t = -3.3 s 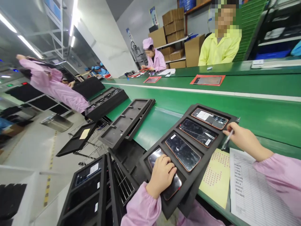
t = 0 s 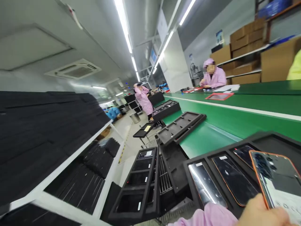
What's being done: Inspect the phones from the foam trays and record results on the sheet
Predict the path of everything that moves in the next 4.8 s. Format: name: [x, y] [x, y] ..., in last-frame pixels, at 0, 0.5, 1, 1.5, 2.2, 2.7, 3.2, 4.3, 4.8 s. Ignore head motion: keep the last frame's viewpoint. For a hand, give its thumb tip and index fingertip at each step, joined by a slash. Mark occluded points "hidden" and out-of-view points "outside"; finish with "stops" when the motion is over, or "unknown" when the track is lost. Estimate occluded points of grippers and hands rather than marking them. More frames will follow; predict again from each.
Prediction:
orange-edged phone with camera lenses: [278, 185] [214, 157] [233, 166] [234, 166] [248, 172] [277, 193] outside hidden hidden
clear pen with black grip: hidden hidden outside [276, 224] outside hidden hidden outside [269, 180]
left hand: [272, 190]/[277, 190] [218, 165]/[218, 158] [247, 192]/[236, 168] [253, 201]/[244, 179] [267, 204]/[253, 181] [292, 225]/[277, 200] outside [212, 177]/[214, 175] [194, 178]/[196, 176]

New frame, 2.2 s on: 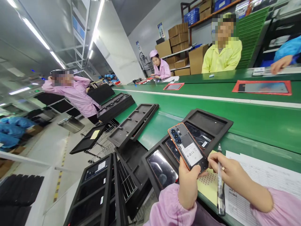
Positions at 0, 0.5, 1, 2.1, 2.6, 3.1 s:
orange-edged phone with camera lenses: [188, 148] [203, 155] [248, 168] hidden hidden [260, 168]
orange-edged phone: [198, 135] [198, 135] [198, 135] [198, 135] [191, 132] [190, 137]
clear pen with black grip: [220, 180] outside outside [266, 181] [200, 144] [207, 165]
left hand: [200, 166]/[192, 152] [211, 172]/[204, 158] [255, 182]/[241, 165] [167, 163]/[168, 160] [153, 172]/[155, 168] [180, 163]/[173, 149]
right hand: [211, 156]/[210, 162] outside outside [253, 166]/[252, 165] [199, 143]/[197, 139] [199, 148]/[197, 144]

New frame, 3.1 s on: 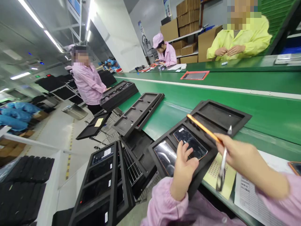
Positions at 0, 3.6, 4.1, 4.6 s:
orange-edged phone with camera lenses: [296, 168] outside hidden hidden
orange-edged phone: [205, 129] [209, 131] [199, 123] [210, 128]
clear pen with black grip: [224, 160] outside outside outside
left hand: [196, 157]/[184, 141] [207, 128]/[207, 122] [200, 122]/[189, 112] [215, 130]/[209, 123]
right hand: [216, 142]/[212, 137] outside unknown

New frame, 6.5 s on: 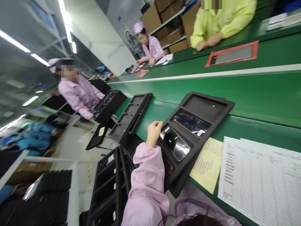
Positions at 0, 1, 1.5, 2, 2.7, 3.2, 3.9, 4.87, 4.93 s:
orange-edged phone with taped back: [175, 143] [174, 145] [173, 144] [186, 183] [219, 174] [204, 184] [223, 180] [209, 192] [213, 195]
clear pen with black grip: hidden hidden hidden [284, 201] outside outside outside outside outside
left hand: [164, 123]/[164, 125] [169, 131]/[166, 134] [167, 128]/[166, 130] [184, 187]/[188, 176] [205, 180]/[199, 151] [206, 195]/[228, 179] [227, 206]/[215, 161] [192, 157]/[213, 164] [195, 159]/[220, 167]

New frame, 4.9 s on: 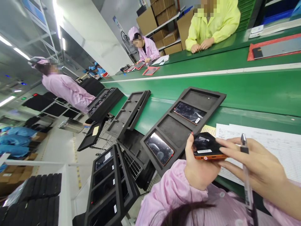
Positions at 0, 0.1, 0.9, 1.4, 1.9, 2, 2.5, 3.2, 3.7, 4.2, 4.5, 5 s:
orange-edged phone with taped back: [208, 146] [211, 148] [239, 141] [222, 150] [219, 152] [219, 152] [220, 155] [224, 161] [228, 166] [228, 166] [227, 165] [225, 163]
clear pen with black grip: [247, 179] [245, 179] [283, 169] [279, 172] [263, 172] [263, 172] [265, 179] [272, 183] [280, 181] stops
left hand: [192, 134]/[210, 134] [194, 136]/[215, 136] [223, 152]/[246, 159] [226, 152]/[235, 145] [224, 161]/[230, 156] [224, 161]/[230, 156] [227, 166]/[230, 161] [230, 164]/[238, 165] [234, 172]/[243, 170] [223, 170]/[240, 167] [235, 174]/[242, 166] [237, 180]/[238, 166]
right hand: [224, 158]/[219, 151] [225, 155]/[220, 152] [254, 142]/[253, 144] [246, 153]/[244, 147] [240, 159]/[233, 158] [240, 159]/[234, 158] [242, 164]/[234, 164] [246, 168]/[239, 166] [254, 171]/[243, 164] [250, 168]/[244, 162] [249, 170]/[242, 163] [252, 172]/[245, 165]

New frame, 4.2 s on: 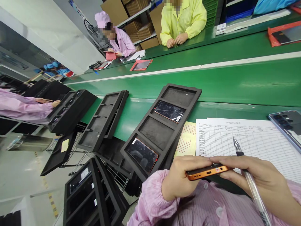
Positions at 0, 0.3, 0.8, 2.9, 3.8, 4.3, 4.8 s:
orange-edged phone with taped back: [206, 170] [204, 170] [202, 168] [204, 163] [205, 163] [202, 160] [192, 151]
clear pen with black grip: [250, 181] [250, 181] [252, 181] [252, 181] [262, 187] [258, 112] [256, 75]
left hand: [202, 172]/[217, 167] [212, 177]/[218, 166] [214, 184]/[215, 167] [209, 171]/[217, 165] [209, 181]/[220, 170] [208, 165]/[215, 154] [194, 159]/[203, 146]
right hand: [225, 172]/[219, 165] [223, 175]/[218, 166] [226, 177]/[220, 169] [233, 176]/[218, 172] [239, 186]/[224, 185] [267, 125]/[275, 129] [254, 62]/[249, 72]

